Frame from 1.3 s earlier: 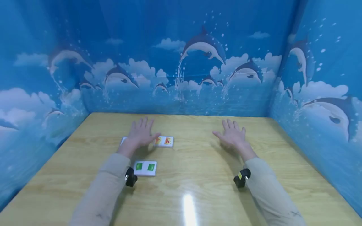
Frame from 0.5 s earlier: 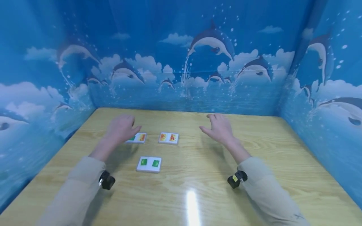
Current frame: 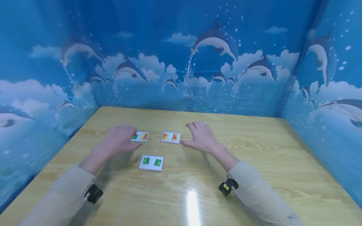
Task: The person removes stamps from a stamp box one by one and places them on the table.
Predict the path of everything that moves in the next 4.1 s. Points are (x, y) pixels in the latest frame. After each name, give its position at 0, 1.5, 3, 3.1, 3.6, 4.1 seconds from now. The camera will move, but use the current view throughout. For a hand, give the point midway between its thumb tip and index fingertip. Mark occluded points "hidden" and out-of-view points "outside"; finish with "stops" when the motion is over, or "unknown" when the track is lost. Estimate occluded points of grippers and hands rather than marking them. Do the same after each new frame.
left hand: (137, 142) (146, 164) stops
right hand: (183, 133) (157, 165) (156, 164) (156, 163) (156, 163) (162, 159)

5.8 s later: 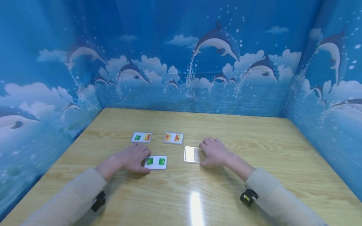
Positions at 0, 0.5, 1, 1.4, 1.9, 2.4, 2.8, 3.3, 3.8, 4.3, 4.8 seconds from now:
clear plastic box lid: (195, 155) (192, 156) (193, 160) stops
right hand: (200, 156) (198, 158) (198, 162) (199, 164) (197, 159) (187, 147) (175, 144) (165, 147) (162, 151) (160, 158) (160, 160)

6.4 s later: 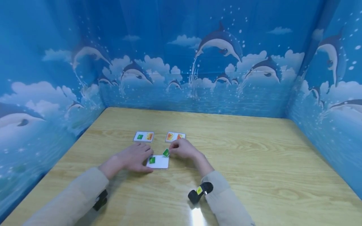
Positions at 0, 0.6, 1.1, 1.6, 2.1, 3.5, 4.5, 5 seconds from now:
right hand: (169, 152) (170, 149) (170, 150) (170, 148) (167, 147) (152, 159) stops

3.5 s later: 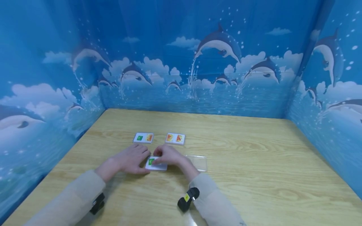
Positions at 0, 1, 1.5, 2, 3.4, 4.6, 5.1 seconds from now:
green stamp: (152, 161) (152, 161) (154, 159) (155, 159) (159, 150) stops
right hand: (152, 160) (151, 161) (152, 159) (154, 157) (160, 148) stops

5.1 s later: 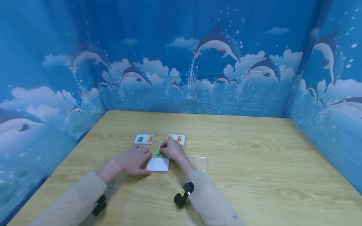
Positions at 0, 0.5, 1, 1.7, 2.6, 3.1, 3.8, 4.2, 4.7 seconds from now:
left hand: (151, 166) (152, 165) (154, 161) (163, 148) (181, 151) (189, 159) (191, 164) (191, 164) (187, 161)
right hand: (159, 150) (162, 146) (165, 142) (178, 139) (199, 145) (205, 155) (203, 164) (203, 165) (199, 161)

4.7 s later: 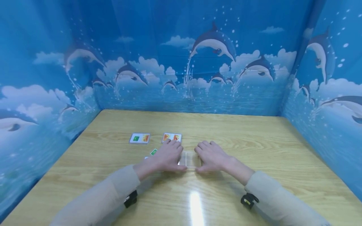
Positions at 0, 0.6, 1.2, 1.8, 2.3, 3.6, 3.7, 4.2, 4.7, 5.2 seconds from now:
clear plastic box lid: (190, 159) (179, 156) (166, 155) (157, 161) (154, 163) stops
left hand: (183, 160) (172, 156) (161, 156) (153, 160) (151, 161) stops
right hand: (195, 160) (184, 158) (173, 157) (164, 161) (162, 162) (161, 166) stops

